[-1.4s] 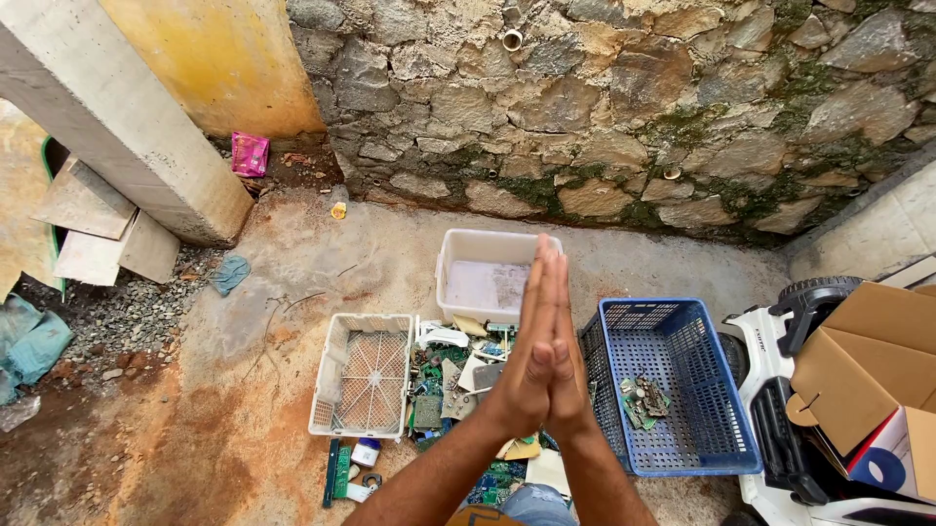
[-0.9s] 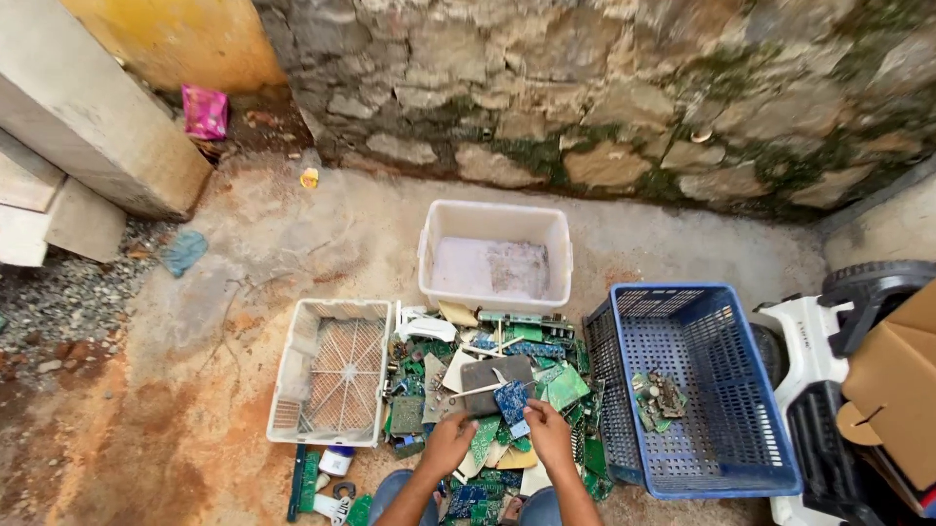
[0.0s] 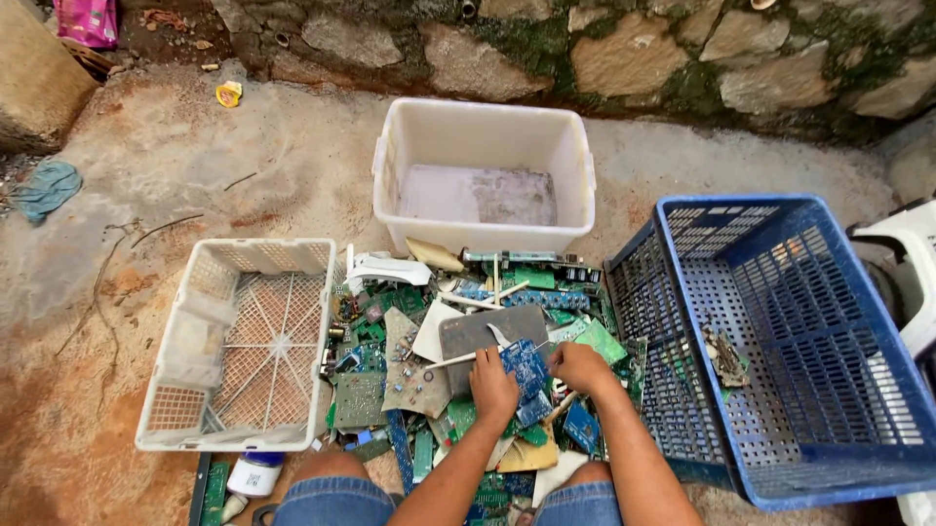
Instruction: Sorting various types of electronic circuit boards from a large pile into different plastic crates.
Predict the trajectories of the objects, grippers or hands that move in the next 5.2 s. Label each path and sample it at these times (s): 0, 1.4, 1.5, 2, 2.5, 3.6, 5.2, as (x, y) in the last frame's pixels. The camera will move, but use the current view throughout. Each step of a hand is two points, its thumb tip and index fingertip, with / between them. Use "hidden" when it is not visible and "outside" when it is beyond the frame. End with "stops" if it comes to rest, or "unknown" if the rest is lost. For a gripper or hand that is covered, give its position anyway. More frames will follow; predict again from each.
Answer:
blue circuit board with LCD and ribbon cable: (525, 371) (497, 348) (503, 345) (513, 352) (550, 340) (558, 392) (935, 395)
left hand: (511, 372)/(496, 352) (462, 343)/(455, 304) (468, 344)/(460, 299) (488, 357)/(460, 298) (533, 359)/(528, 282) (494, 354)/(520, 301) (548, 444)/(545, 428)
right hand: (551, 370)/(552, 365) (521, 369)/(522, 340) (521, 368)/(520, 337) (528, 379)/(530, 346) (517, 421)/(547, 379) (609, 386)/(643, 329) (935, 426)/outside

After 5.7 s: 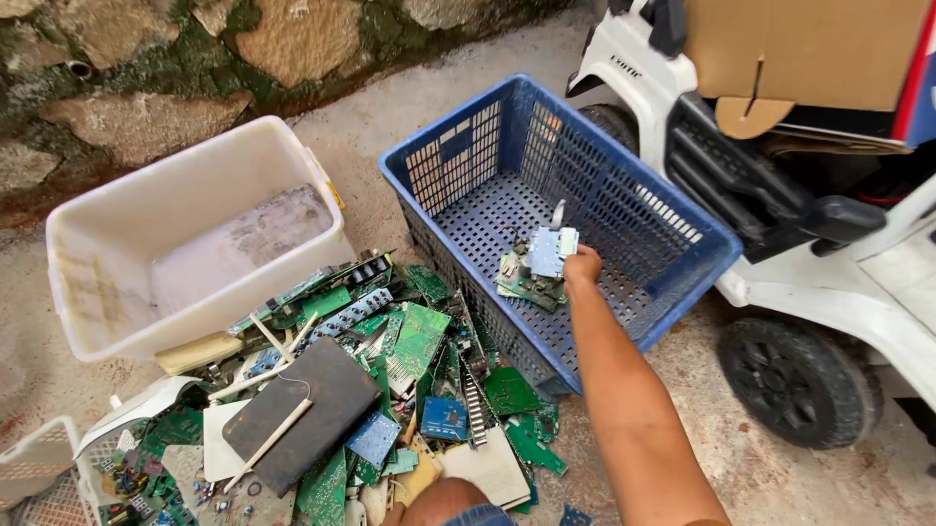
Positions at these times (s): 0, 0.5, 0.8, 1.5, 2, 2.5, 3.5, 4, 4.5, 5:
blue circuit board with LCD and ribbon cable: (551, 251) (556, 276) (552, 278) (556, 288) stops
large triangular green circuit board: (323, 489) (323, 489) (323, 489) (323, 489) (325, 477) (267, 514) outside outside outside outside
right hand: (570, 258)/(571, 246) (568, 281)/(569, 274) (569, 260)/(571, 248) (400, 273)/(411, 239) (335, 348)/(340, 315) (296, 424)/(292, 405) (125, 514)/(105, 453) outside outside outside

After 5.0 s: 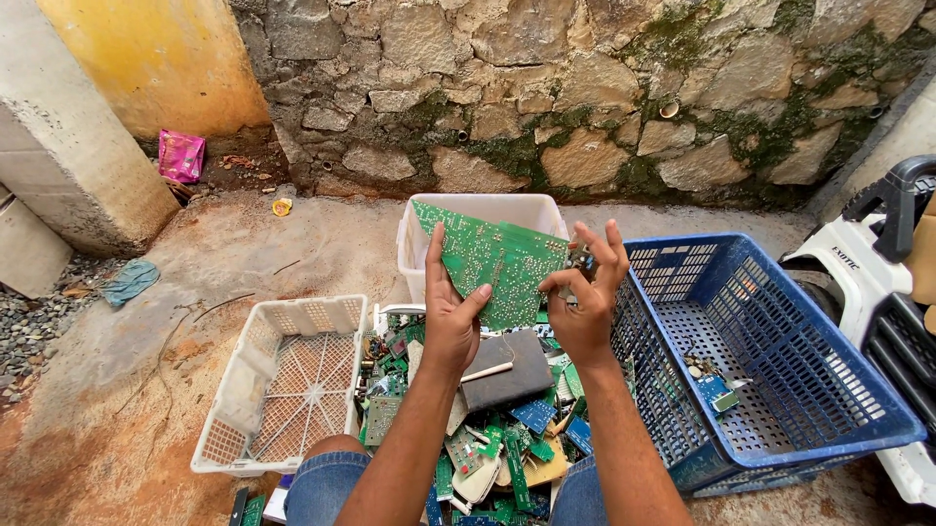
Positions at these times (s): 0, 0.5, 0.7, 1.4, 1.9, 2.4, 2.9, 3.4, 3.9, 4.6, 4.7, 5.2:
large triangular green circuit board: (497, 266) (498, 265) (497, 265) (672, 295) (769, 324) (776, 325) (730, 382) (717, 382) (719, 382) (726, 391) stops
small blue circuit board with white connectors: (534, 413) (534, 413) (534, 413) (534, 413) (534, 413) (534, 413) (534, 413) (534, 413) (534, 413) (537, 396) (538, 394) (499, 320)
left hand: (488, 287)/(432, 231) (485, 282)/(430, 229) (486, 283)/(431, 230) (643, 307)/(605, 242) (733, 324)/(704, 257) (556, 433)/(551, 432) (523, 496)/(511, 488) (499, 492)/(497, 462) (532, 469)/(518, 442) (537, 421)/(533, 415) (533, 402)/(530, 405) (477, 326)/(483, 318)
right hand: (549, 271)/(548, 288) (550, 271)/(548, 287) (546, 277)/(545, 289) (744, 311)/(808, 281) (825, 339)/(888, 322) (805, 352)/(841, 351) (753, 402)/(776, 405) (728, 400)/(758, 412) (746, 367)/(786, 369) (613, 311)/(621, 302) (582, 319)/(579, 312) (535, 315)/(526, 308)

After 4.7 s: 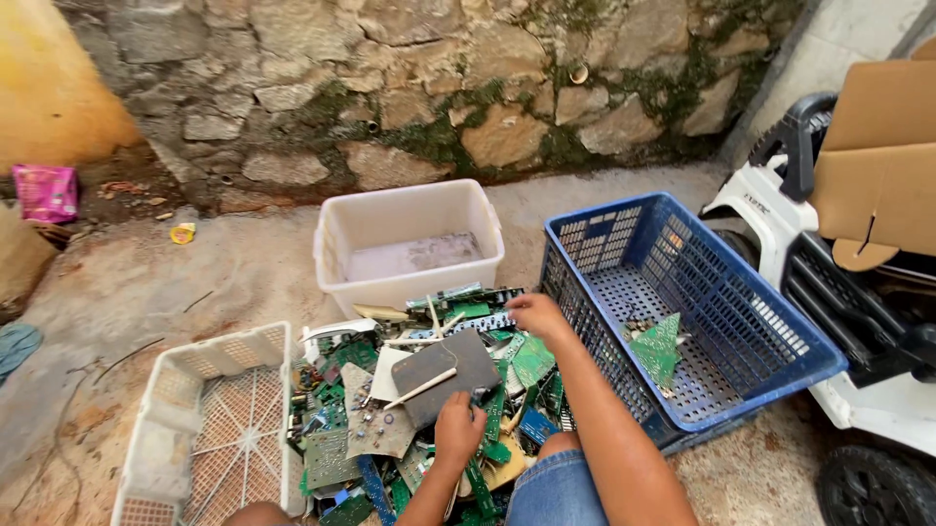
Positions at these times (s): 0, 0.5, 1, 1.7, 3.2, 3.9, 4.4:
small blue circuit board with white connectors: (478, 397) (411, 342) (372, 318) (367, 322) (353, 319) (353, 348) (516, 326)
left hand: (474, 408)/(472, 411) (389, 351)/(396, 339) (341, 326)/(353, 304) (338, 328)/(349, 302) (360, 322)/(340, 279) (350, 340)/(347, 297) (490, 317)/(494, 288)
right hand: (509, 314)/(506, 306) (449, 329)/(440, 320) (422, 309)/(415, 291) (419, 309)/(414, 291) (390, 328)/(396, 301) (424, 327)/(411, 343) (552, 319)/(543, 298)

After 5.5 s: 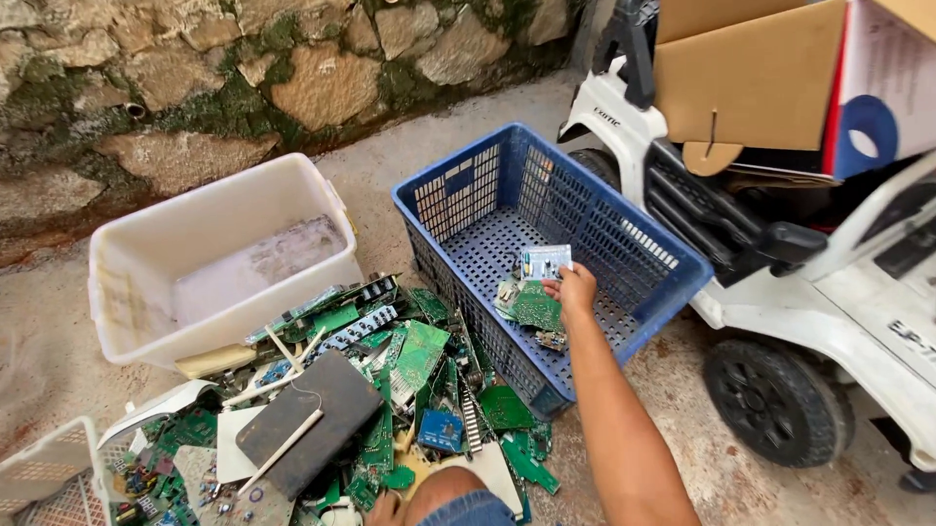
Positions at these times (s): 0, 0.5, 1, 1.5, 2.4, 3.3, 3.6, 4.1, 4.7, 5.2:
small blue circuit board with white connectors: (546, 263) (536, 290) (524, 295) (530, 301) (540, 312) stops
long narrow green circuit board: (380, 435) (380, 435) (380, 435) (369, 419) (304, 411) (105, 429) (60, 439) (56, 431) (26, 462) (19, 448)
right hand: (561, 267)/(557, 264) (548, 301)/(555, 296) (539, 289)/(543, 280) (505, 249)/(520, 231) (253, 423)/(260, 413) (68, 516)/(54, 474) (24, 468)/(5, 452) (44, 449)/(14, 427) outside (74, 472)/(38, 397)

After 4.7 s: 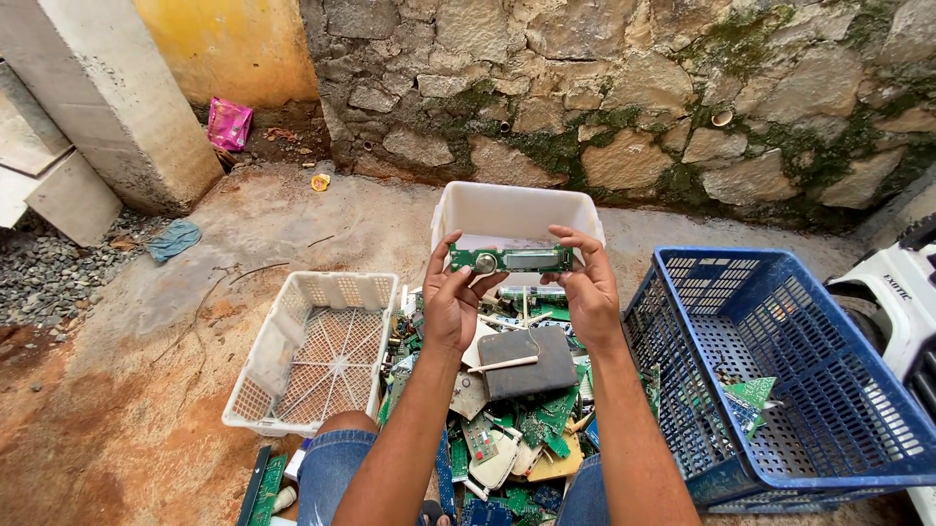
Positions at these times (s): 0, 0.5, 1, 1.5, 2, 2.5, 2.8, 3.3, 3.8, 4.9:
long narrow green circuit board: (510, 260) (516, 252) (547, 265) (652, 301) (785, 339) (753, 379) (736, 404) (743, 409) (742, 402) (742, 402)
light green rectangular circuit board: (597, 376) (597, 376) (597, 376) (597, 376) (597, 376) (597, 376) (597, 376) (596, 382) (603, 375) (502, 415)
left hand: (469, 268)/(458, 234) (480, 265)/(465, 228) (517, 288)/(540, 283) (595, 309)/(604, 287) (609, 399)/(617, 390) (558, 451)/(556, 441) (548, 460)/(550, 434) (586, 407)/(593, 404) (586, 408)/(597, 404) (485, 402)/(492, 398)
right hand: (566, 278)/(565, 244) (586, 264)/(574, 232) (605, 248)/(598, 233) (719, 307)/(725, 295) (869, 365)/(884, 355) (801, 398)/(810, 397) (771, 424)/(784, 421) (751, 416)/(776, 428) (770, 394)/(800, 404) (549, 323)/(543, 311)

